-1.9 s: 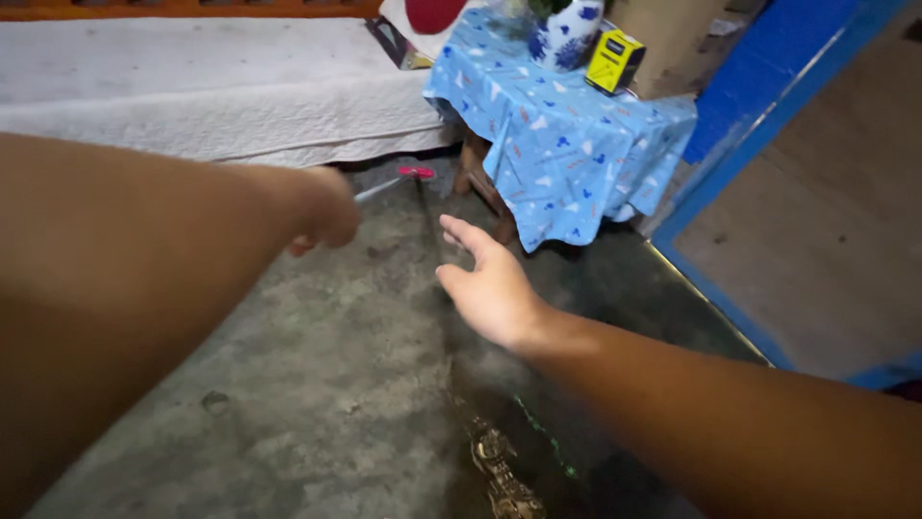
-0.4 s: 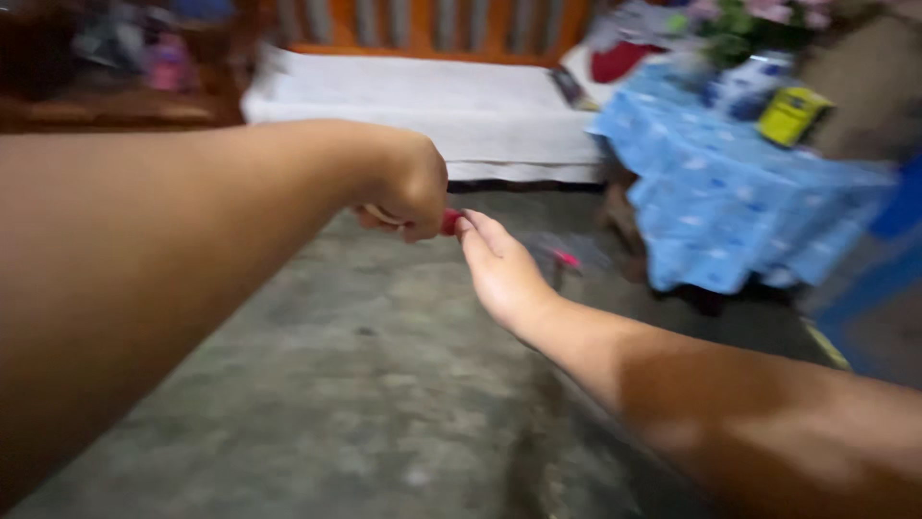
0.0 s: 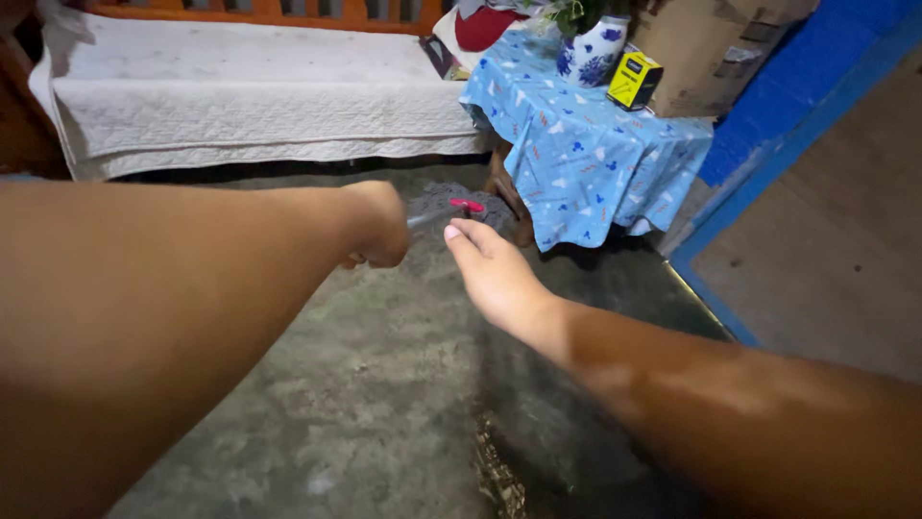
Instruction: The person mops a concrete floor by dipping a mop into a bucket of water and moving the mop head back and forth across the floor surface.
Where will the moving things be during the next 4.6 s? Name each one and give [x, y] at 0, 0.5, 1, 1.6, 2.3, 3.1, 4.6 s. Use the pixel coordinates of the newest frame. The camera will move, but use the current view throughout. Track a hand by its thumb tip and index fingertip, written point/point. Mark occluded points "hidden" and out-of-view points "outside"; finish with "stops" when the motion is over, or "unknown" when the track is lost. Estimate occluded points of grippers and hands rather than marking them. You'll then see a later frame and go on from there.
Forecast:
mop with red grip and grey head: [429, 219] [275, 304] outside [418, 223] [323, 289] [394, 297] [5, 461]
left hand: [374, 259]/[369, 257] [137, 377]/[187, 321] outside [384, 248]/[363, 247] [232, 323]/[208, 302] [347, 344]/[325, 348] unknown
right hand: [452, 233]/[453, 225] [268, 234]/[248, 229] [33, 254]/outside [467, 209]/[443, 209] [322, 206]/[297, 213] [387, 281]/[366, 285] [109, 331]/[132, 397]

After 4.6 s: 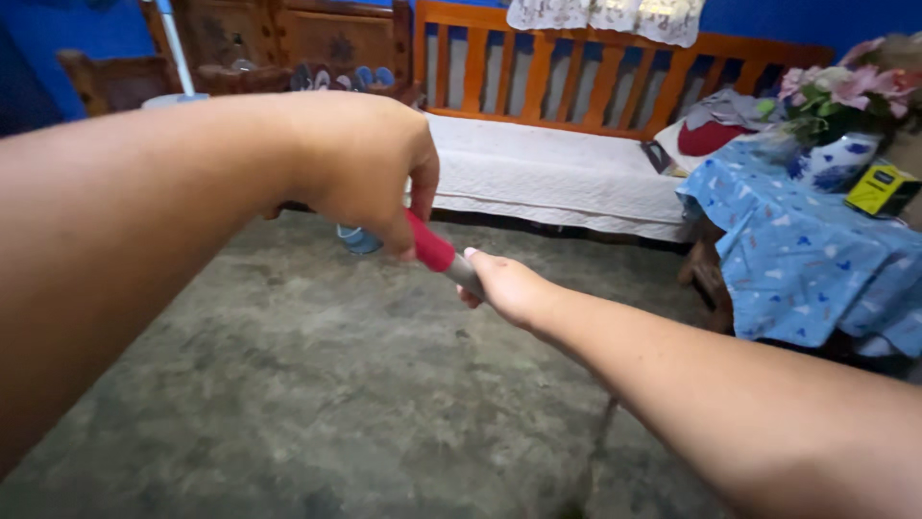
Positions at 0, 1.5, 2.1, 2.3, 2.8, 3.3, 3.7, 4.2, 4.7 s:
mop with red grip and grey head: [461, 272] [689, 296] [643, 236] [718, 270] [797, 311] [794, 322] [679, 268] [807, 367] [829, 327]
left hand: [398, 261]/[401, 226] [620, 277]/[621, 282] [584, 188]/[614, 210] [661, 244]/[677, 256] [757, 320]/[755, 320] [700, 316]/[695, 310] [645, 209]/[631, 192] [762, 326]/[752, 320] [811, 384]/[798, 376]
right hand: [472, 251]/[464, 294] [712, 288]/[699, 303] [669, 237]/[646, 243] [739, 273]/[716, 280] outside [826, 299]/[794, 310] [689, 205]/[667, 204] [834, 295]/[795, 296] outside/[910, 444]

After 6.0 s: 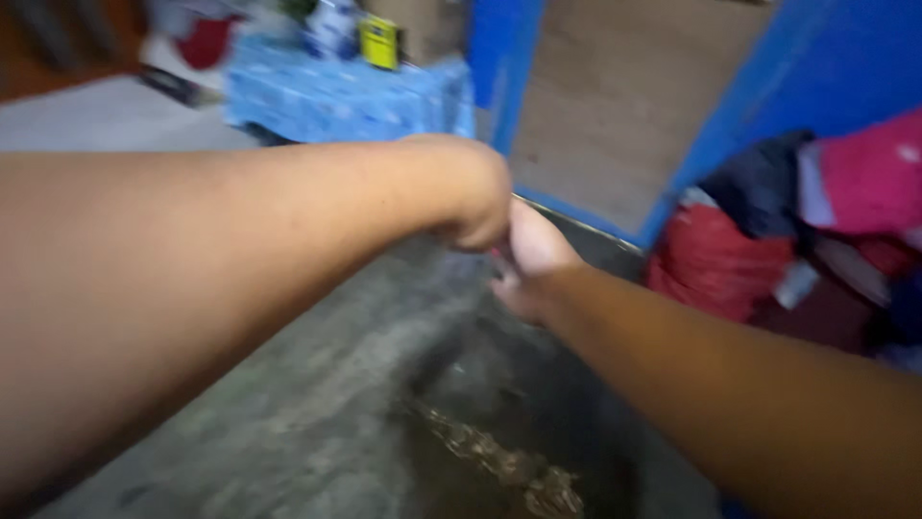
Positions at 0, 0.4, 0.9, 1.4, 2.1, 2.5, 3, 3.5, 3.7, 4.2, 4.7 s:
mop with red grip and grey head: [503, 261] [529, 211] [515, 235] [429, 283] [556, 230] [557, 232] [507, 342] [511, 314] [565, 311] [548, 245] [531, 312]
left hand: [449, 243]/[453, 241] [490, 235]/[490, 232] [449, 273]/[449, 263] [308, 264]/[271, 230] [517, 244]/[515, 239] [511, 267]/[511, 262] [448, 329]/[440, 306] [479, 296]/[444, 268] [544, 293]/[536, 278] [504, 275]/[504, 264] [470, 290]/[477, 281]
right hand: [496, 196]/[478, 205] [601, 231]/[576, 245] [536, 222]/[517, 240] [450, 224]/[437, 246] [615, 270]/[594, 281] [660, 313]/[635, 320] [502, 258]/[494, 279] [519, 257]/[500, 273] [560, 265]/[543, 282] [698, 310]/[661, 321] [533, 243]/[516, 267]

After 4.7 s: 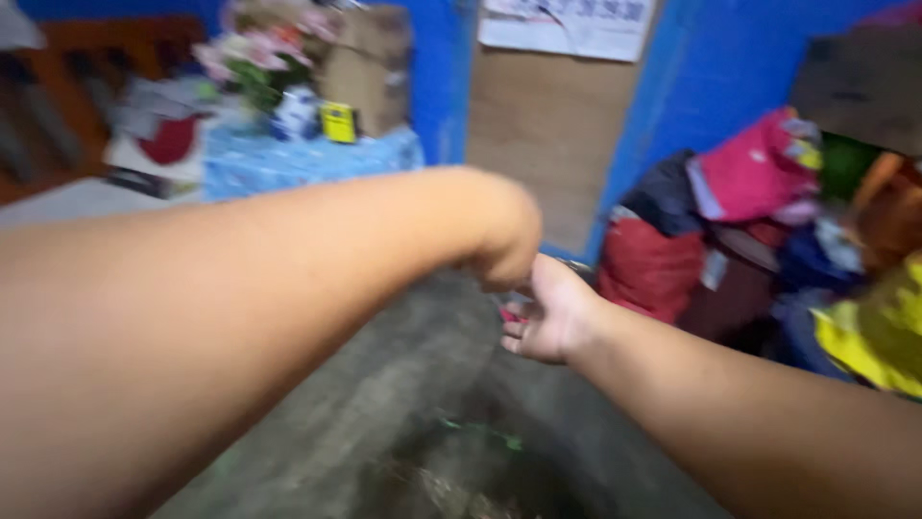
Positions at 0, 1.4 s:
mop with red grip and grey head: [516, 303] [514, 256]
right hand: [507, 254]/[497, 276] [641, 288]/[611, 310]

